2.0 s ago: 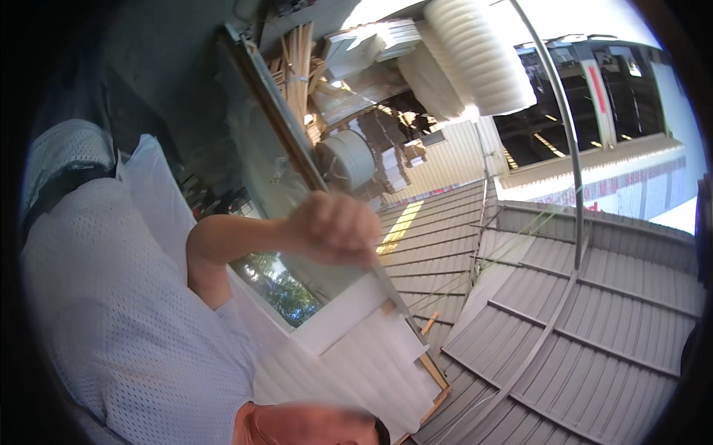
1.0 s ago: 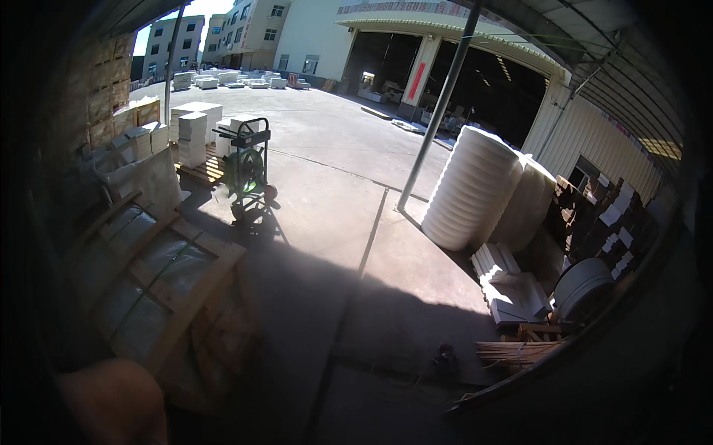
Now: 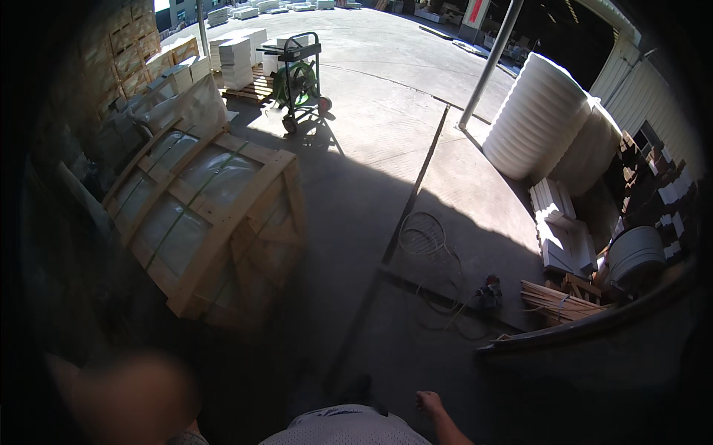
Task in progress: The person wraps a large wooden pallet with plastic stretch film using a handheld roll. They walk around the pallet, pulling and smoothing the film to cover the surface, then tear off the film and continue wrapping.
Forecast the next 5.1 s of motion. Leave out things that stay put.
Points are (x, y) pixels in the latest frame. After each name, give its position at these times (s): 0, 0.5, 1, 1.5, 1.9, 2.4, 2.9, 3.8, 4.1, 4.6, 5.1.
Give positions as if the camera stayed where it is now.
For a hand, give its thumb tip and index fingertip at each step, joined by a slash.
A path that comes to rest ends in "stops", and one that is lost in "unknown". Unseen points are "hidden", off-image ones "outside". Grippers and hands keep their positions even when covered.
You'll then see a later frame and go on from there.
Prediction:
right hand: (417, 392)/(416, 397) (401, 377)/(401, 380) (342, 344)/(347, 346) (228, 317)/(233, 319) (181, 304)/(174, 297) (182, 304)/(177, 296) (179, 306)/(176, 297) (191, 310)/(187, 302) (193, 316)/(186, 305) (187, 311)/(181, 301) (180, 318)/(185, 313)

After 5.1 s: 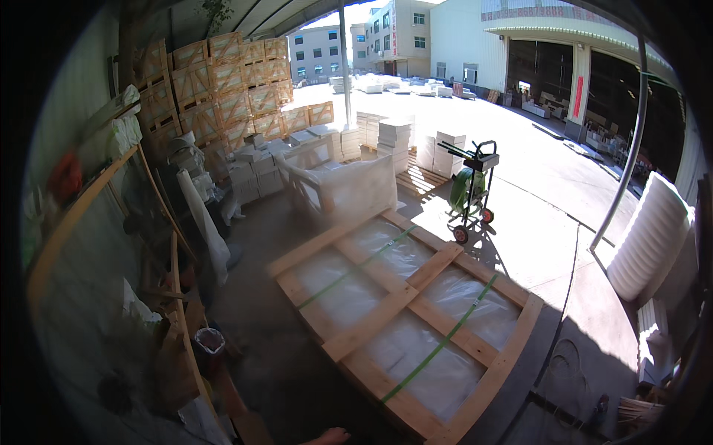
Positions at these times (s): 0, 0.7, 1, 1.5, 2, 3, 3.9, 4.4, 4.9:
stretch film roll with blue core: hidden hidden hidden hidden hidden hidden hidden outside (576, 425)
left hand: (349, 435)/(343, 436) outside outside outside outside outside outside (540, 414)/(538, 424) (494, 412)/(488, 418)

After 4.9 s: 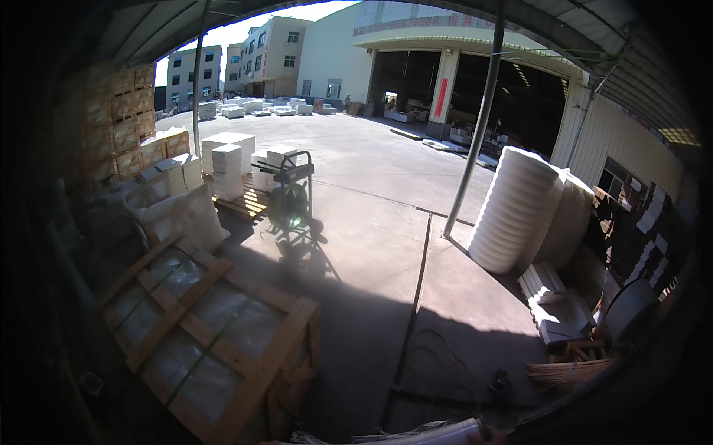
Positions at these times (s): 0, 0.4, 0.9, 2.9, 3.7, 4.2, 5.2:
stretch film roll with blue core: (396, 438) (360, 413) (319, 396) (265, 357) (255, 353) (250, 358) (239, 348)
left hand: (275, 424)/(280, 430) (258, 415)/(253, 418) (219, 401)/(221, 409) (211, 373)/(210, 378) (192, 353)/(198, 361) (185, 359)/(192, 363) (180, 342)/(184, 353)
right hand: (464, 442)/(477, 429) (444, 403)/(451, 397) (392, 364)/(394, 363) (281, 320)/(282, 319) (265, 295)/(267, 298) (253, 290)/(253, 295) (253, 288)/(252, 289)

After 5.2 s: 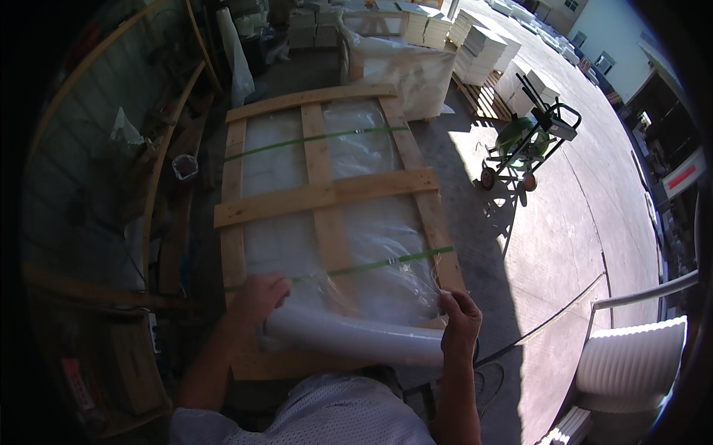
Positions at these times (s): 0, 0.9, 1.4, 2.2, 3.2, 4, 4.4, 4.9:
stretch film roll with blue core: (359, 339) (419, 312) (390, 314) (394, 310) (431, 262) (382, 431) outside (298, 409)
left hand: (287, 283)/(283, 295) (362, 329)/(373, 293) (398, 325)/(403, 322) (382, 287)/(377, 283) (408, 266)/(422, 264) (366, 388)/(371, 384) (314, 421)/(322, 418) (264, 388)/(273, 387)
right hand: (444, 297)/(442, 293) (385, 319)/(383, 309) (417, 341)/(441, 303) (417, 312)/(401, 334) unknown

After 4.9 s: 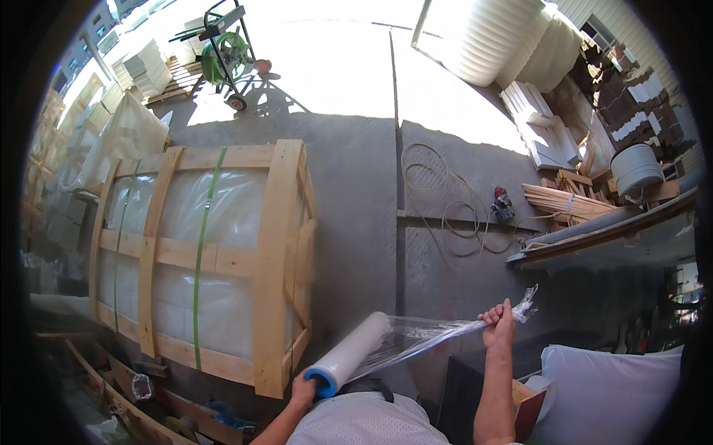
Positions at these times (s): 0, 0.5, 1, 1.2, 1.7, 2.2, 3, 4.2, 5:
stretch film roll with blue core: (351, 352) (345, 368) (340, 367) (339, 364) (334, 354) (335, 351) stops
left hand: (316, 379)/(318, 369) (326, 391)/(323, 383) (327, 390)/(322, 382) (325, 385)/(320, 379) (323, 378)/(317, 369) stops
right hand: (510, 298)/(502, 313) (442, 300)/(442, 314) (389, 313)/(388, 311) (368, 313)/(367, 314) (322, 304)/(321, 303) (309, 300)/(306, 301) (312, 314)/(312, 312) (304, 302)/(305, 306) (320, 284)/(322, 277)

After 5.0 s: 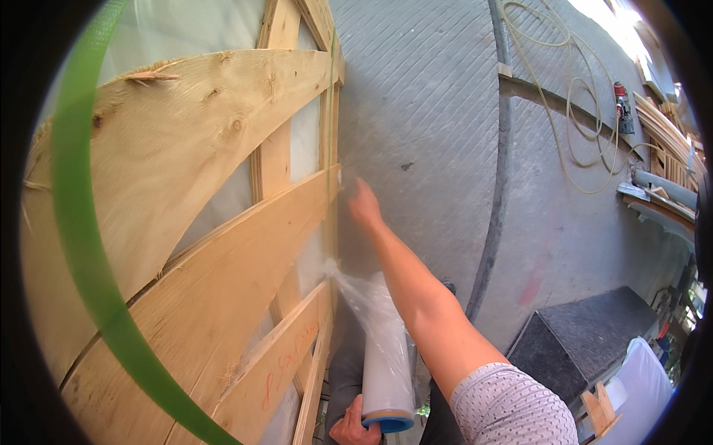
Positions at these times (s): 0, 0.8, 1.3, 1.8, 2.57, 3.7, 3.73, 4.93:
stretch film roll with blue core: (387, 356) (390, 360) (394, 369) (394, 355) (388, 354) (315, 386) (314, 386) (240, 361)
left hand: (370, 417)/(359, 398) (373, 410)/(360, 393) (388, 432)/(371, 419) (402, 415)/(389, 404) (379, 382)/(364, 373) (300, 405)/(285, 392) (299, 405)/(285, 392) (222, 367)/(213, 353)
right hand: (354, 196)/(357, 180) (419, 320)/(418, 310) (393, 405)/(408, 381) (428, 424)/(433, 416) (388, 440)/(396, 432) outside outside (202, 419)/(203, 417)

